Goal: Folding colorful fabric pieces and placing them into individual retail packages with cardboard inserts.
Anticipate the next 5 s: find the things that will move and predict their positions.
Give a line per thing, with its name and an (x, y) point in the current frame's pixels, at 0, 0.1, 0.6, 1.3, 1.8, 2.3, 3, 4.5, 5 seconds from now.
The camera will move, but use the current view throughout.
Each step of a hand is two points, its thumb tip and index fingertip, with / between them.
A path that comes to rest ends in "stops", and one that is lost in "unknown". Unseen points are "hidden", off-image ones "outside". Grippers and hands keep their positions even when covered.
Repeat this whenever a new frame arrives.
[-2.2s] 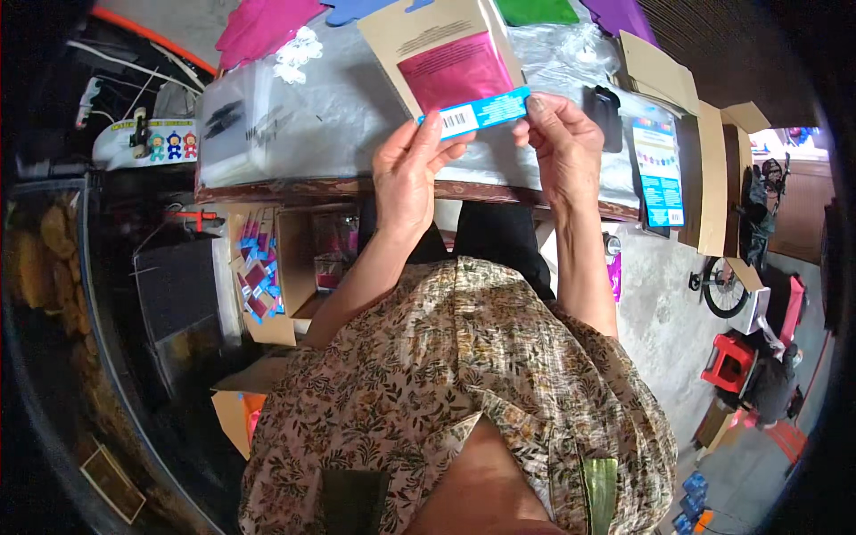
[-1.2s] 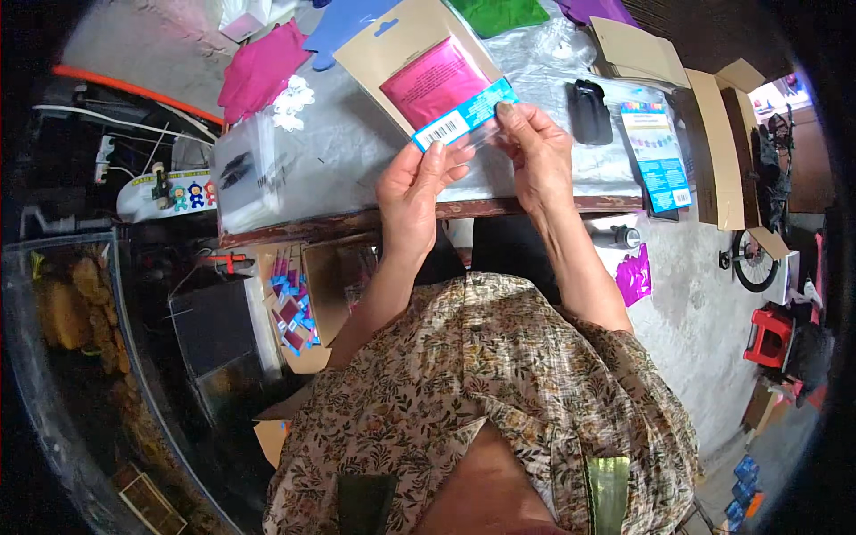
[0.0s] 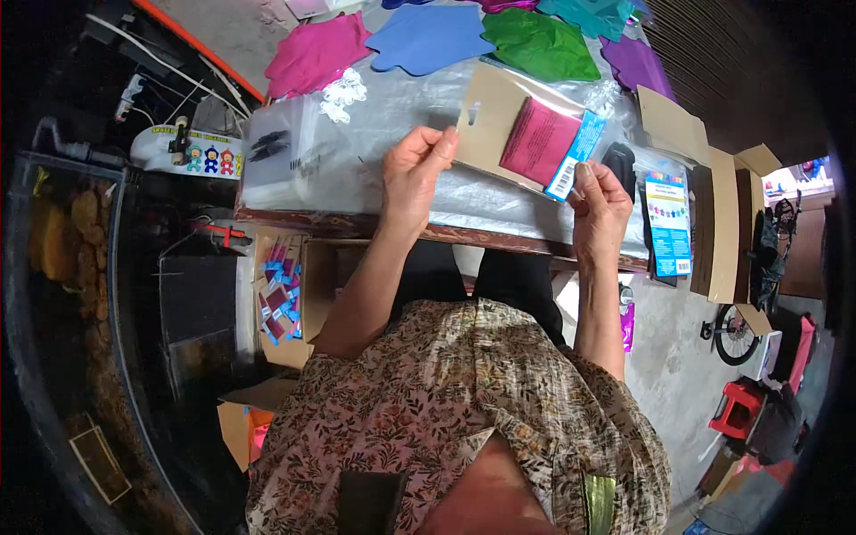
clear retail package with cardboard insert and pink folded piece: (528, 134) (531, 137) (529, 150) (529, 153) (518, 164) (520, 164) (522, 164) (502, 179) (507, 169)
left hand: (449, 136)/(454, 142) (463, 148)/(466, 153) (460, 138)/(463, 125) (468, 172)/(464, 113) (446, 136)/(450, 129) (446, 146)/(449, 141) (471, 177)/(457, 118) (442, 155)/(434, 148) (451, 160)/(450, 166)
right hand: (583, 166)/(578, 162) (588, 165)/(583, 161) (587, 172)/(583, 170) (590, 174)/(586, 170) (581, 174)/(577, 172) (578, 176)/(576, 173) (582, 178)/(581, 175) (565, 187)/(566, 189) (569, 180)/(569, 175)

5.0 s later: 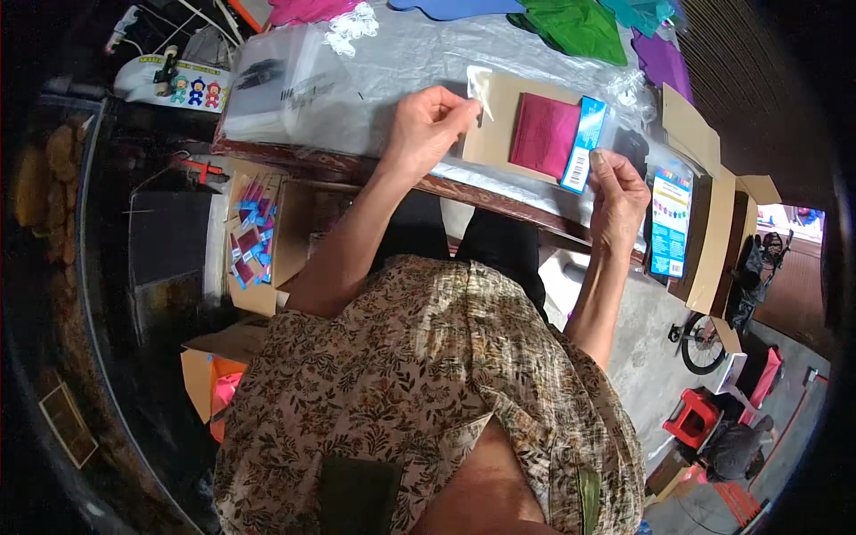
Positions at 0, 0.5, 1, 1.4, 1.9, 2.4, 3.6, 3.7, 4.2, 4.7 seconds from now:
clear retail package with cardboard insert and pink folded piece: (534, 128) (539, 134) (535, 141) (534, 137) (536, 138) (541, 132) (521, 90) (527, 84) (526, 74) (471, 94)
left hand: (474, 106)/(469, 113) (467, 113)/(475, 119) (466, 111)/(476, 118) (474, 121)/(479, 127) (464, 102)/(474, 113) (479, 134)/(478, 116) (525, 45)/(533, 66) (513, 37)/(526, 57) (510, 37)/(522, 56) (533, 79)/(531, 65)
right hand: (596, 156)/(597, 151) (600, 161)/(599, 155) (601, 165)/(601, 157) (597, 161)/(598, 156) (599, 162)/(598, 158) (604, 160)/(603, 158) (621, 87)/(610, 94) (590, 94)/(580, 108) (576, 72)/(566, 81) (672, 154)/(673, 145)

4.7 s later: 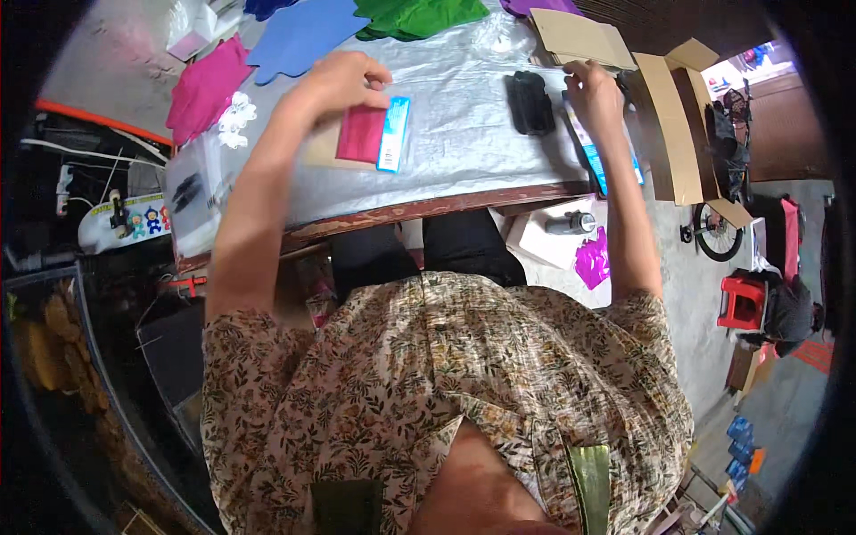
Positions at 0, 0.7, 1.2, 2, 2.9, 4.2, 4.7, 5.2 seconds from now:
left hand: (386, 93)/(381, 79) (408, 161)/(396, 137) (401, 160)/(379, 144) (395, 138)/(383, 143) (390, 154)/(366, 114) outside/(160, 21) (181, 8)/(166, 21) (166, 8)/(157, 19)
right hand: (570, 76)/(567, 67) (559, 81)/(554, 68) (557, 68)/(554, 58) (482, 131)/(478, 132) (422, 98)/(422, 103) (460, 104)/(457, 96) stops

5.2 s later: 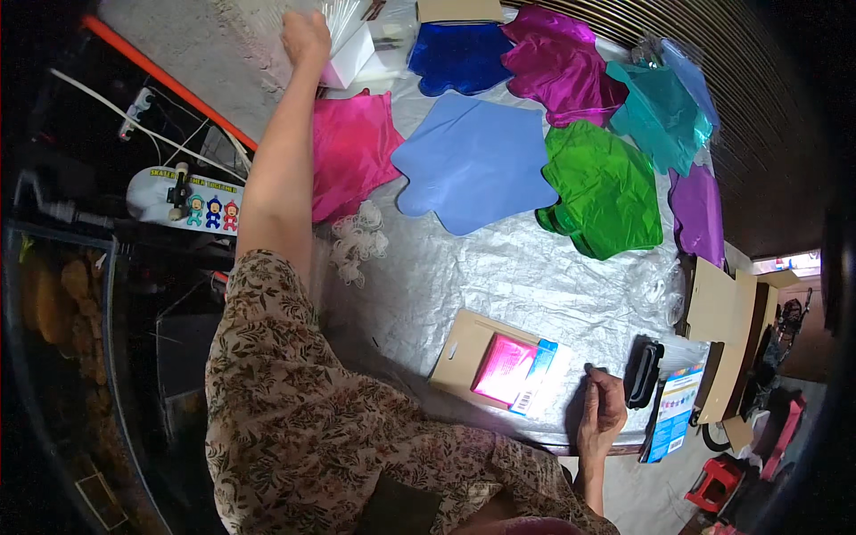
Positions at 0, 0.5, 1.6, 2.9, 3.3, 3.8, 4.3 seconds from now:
bundle of clear plastic straws: (318, 16) (305, 3) (592, 389) (694, 354) (692, 350) (683, 360) (683, 360)
left hand: (317, 13)/(301, 19) outside (616, 378)/(622, 367) (699, 367)/(697, 342) (681, 360)/(687, 335) (662, 366)/(678, 343) (642, 396)/(637, 396)
right hand: (593, 384)/(593, 375) (595, 382)/(593, 373) (651, 408)/(637, 366) (693, 375)/(701, 360) (698, 367)/(711, 350) (700, 389)/(712, 375) (670, 409)/(678, 399)

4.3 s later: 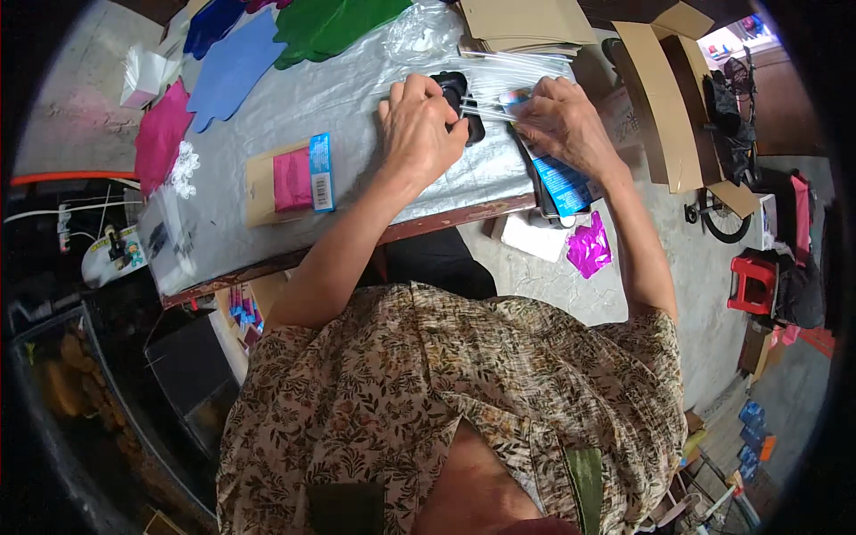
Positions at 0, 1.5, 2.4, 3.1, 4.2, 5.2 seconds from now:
clear retail package with cardboard insert and pink folded piece: (289, 181) (289, 181) (289, 181) (255, 187) (336, 197) (320, 222)
left hand: (460, 126)/(449, 128) (465, 158)/(413, 110) (251, 240)/(240, 224) (225, 226)/(229, 206) (267, 161)/(288, 157) (257, 202)/(274, 189)
right hand: (531, 129)/(528, 110) (578, 131)/(594, 101) (351, 217)/(342, 186) (334, 168)/(345, 151) (318, 150)/(330, 155) (312, 205)/(308, 180)

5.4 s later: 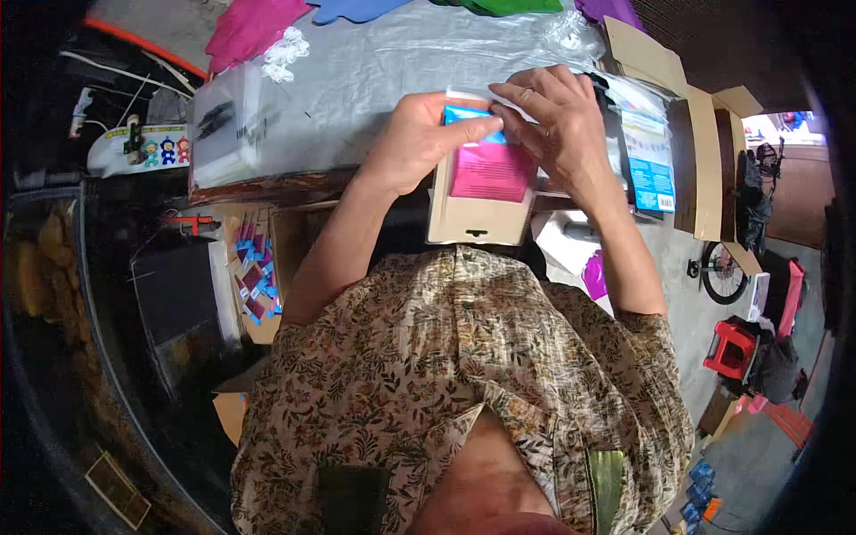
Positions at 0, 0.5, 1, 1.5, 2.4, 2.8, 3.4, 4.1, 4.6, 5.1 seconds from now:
clear retail package with cardboard insert and pink folded piece: (487, 174) (471, 176) (456, 103) (465, 115) (461, 117) (459, 120) (460, 122) (280, 236) (308, 290) hidden
left hand: (487, 124)/(492, 113) (486, 139)/(487, 126) (441, 52)/(452, 47) (440, 75)/(448, 67) (440, 80)/(446, 70) (429, 89)/(433, 79) (438, 74)/(423, 56) (220, 282)/(225, 278) (323, 311)/(316, 303) (241, 263)/(242, 264)
right hand: (508, 116)/(502, 87) (505, 111)/(500, 96) (616, 259)/(610, 262) (586, 299)/(581, 263) (490, 76)/(483, 69) (494, 96)/(479, 80) (514, 118)/(494, 92) (410, 162)/(400, 153) (477, 141)/(468, 140) (491, 142)/(484, 142)

